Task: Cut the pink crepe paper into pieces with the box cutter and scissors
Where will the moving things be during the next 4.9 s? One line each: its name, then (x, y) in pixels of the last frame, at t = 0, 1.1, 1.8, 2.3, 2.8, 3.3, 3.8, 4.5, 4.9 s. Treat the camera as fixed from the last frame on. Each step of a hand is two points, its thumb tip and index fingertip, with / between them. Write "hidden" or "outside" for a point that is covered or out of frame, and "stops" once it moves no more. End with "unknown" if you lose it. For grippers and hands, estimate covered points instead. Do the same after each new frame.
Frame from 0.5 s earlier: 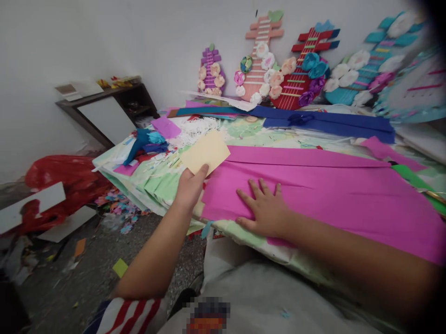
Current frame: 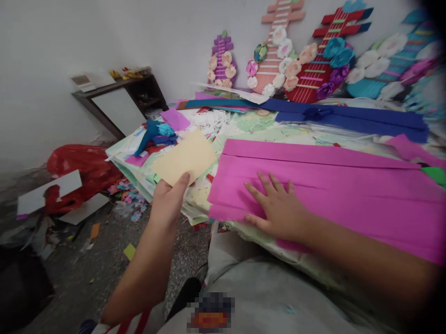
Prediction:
pale yellow paper card: (185, 159) (171, 171) (308, 250) (241, 235) (237, 182) (239, 183) (238, 183) (237, 182) (231, 183)
left hand: (187, 171)/(185, 165) (182, 184)/(175, 175) (277, 212)/(270, 217) (236, 199)/(233, 193) (217, 216)/(218, 209) (219, 215)/(218, 209) (217, 214)/(217, 213) (221, 211)/(221, 212) (221, 212)/(222, 213)
right hand: (245, 218)/(244, 184) (235, 209)/(239, 181) (327, 287)/(293, 254) (247, 225)/(239, 226) (240, 179)/(238, 179) (243, 178)/(240, 177) (241, 179)/(238, 178) (241, 178)/(239, 174) (223, 204)/(228, 174)

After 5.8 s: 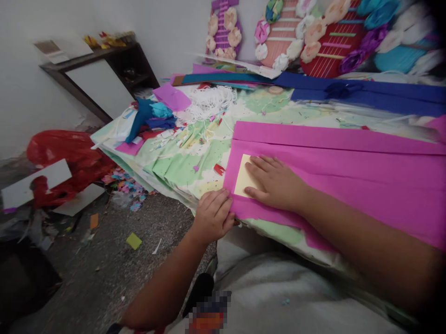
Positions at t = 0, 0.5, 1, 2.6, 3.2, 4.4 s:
left hand: (231, 212)/(235, 201) (231, 212)/(236, 201) (231, 212)/(236, 201) (264, 183)/(264, 175) (266, 181)/(264, 176) (265, 185)/(264, 185)
right hand: (247, 189)/(246, 165) (244, 190)/(243, 164) (244, 191)/(242, 165) outside unknown

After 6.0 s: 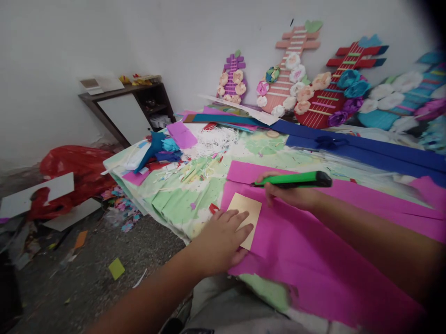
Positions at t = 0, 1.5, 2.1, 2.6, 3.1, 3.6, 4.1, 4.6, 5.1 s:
pale yellow paper card: (244, 218) (244, 218) (243, 223) (242, 223) (239, 222) (240, 222) (245, 223) (252, 226) (252, 226)
green and black box cutter: (294, 180) (269, 203) (262, 230) (258, 234) (256, 233) (256, 235) (286, 219) (280, 173) (283, 169)
left hand: (246, 250)/(253, 229) (239, 254)/(243, 248) (226, 261)/(225, 241) (227, 263)/(224, 243) (227, 265)/(222, 245) (227, 261)/(225, 241) (248, 237)/(240, 223) (257, 238)/(251, 216) (258, 239)/(252, 216)
right hand: (264, 185)/(257, 183) (254, 203)/(251, 185) (248, 231)/(246, 202) (246, 237)/(243, 208) (243, 236)/(240, 207) (244, 235)/(238, 209) (260, 197)/(266, 186) (262, 166)/(258, 168) (257, 176)/(261, 172)

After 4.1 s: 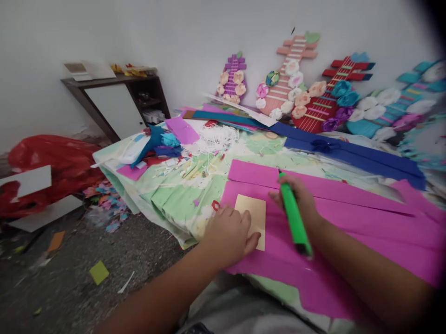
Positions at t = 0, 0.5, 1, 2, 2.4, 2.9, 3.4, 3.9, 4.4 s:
green and black box cutter: (294, 214) (285, 171) (288, 168) (287, 176) (285, 174) (285, 175) (281, 176) (284, 177) (282, 180)
left hand: (255, 232)/(246, 219) (263, 234)/(255, 213) stops
right hand: (269, 194)/(273, 183) (268, 164)/(263, 166) (264, 173)/(266, 170) (250, 188)/(251, 185) (250, 189)/(250, 187) (249, 189)/(250, 185) (248, 190)/(249, 184) (251, 190)/(251, 187) (252, 192)/(252, 193)

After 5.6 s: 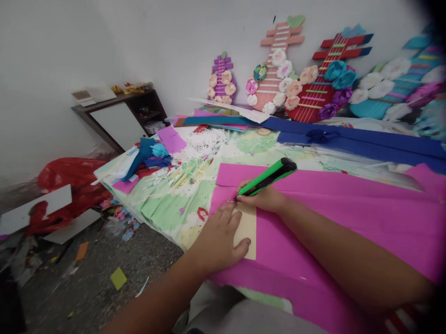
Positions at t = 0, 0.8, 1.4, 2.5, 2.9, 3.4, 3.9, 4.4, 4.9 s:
green and black box cutter: (266, 179) (267, 179) (272, 175) (271, 176) (274, 173) (276, 170) (290, 183) (288, 182) (283, 183)
left hand: (246, 241)/(241, 213) (246, 240)/(242, 209) (247, 240)/(245, 211) (246, 240)/(246, 212) (246, 240)/(247, 212) (245, 239)/(246, 212) (251, 239)/(251, 217) stops
right hand: (238, 197)/(237, 197) (241, 198)/(240, 198) (244, 198)/(244, 195) (246, 199)/(247, 195) (249, 198)/(249, 193) (248, 192)/(249, 189) (253, 199)/(253, 193) (253, 199)/(253, 195) (251, 201)/(253, 198)

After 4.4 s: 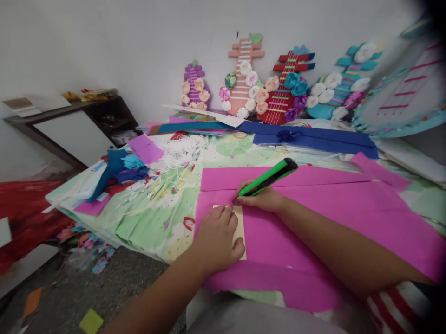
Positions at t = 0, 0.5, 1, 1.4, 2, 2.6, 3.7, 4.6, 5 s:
green and black box cutter: (266, 179) (262, 181) (266, 180) (269, 178) (270, 176) (275, 169) (269, 176) (278, 193) (270, 193)
right hand: (237, 200)/(237, 196) (236, 202)/(237, 199) (239, 202)/(240, 199) (242, 201)/(243, 196) (244, 200)/(244, 196) (247, 192)/(248, 188) (241, 192)/(250, 196) (243, 203)/(252, 202) (239, 206)/(246, 202)

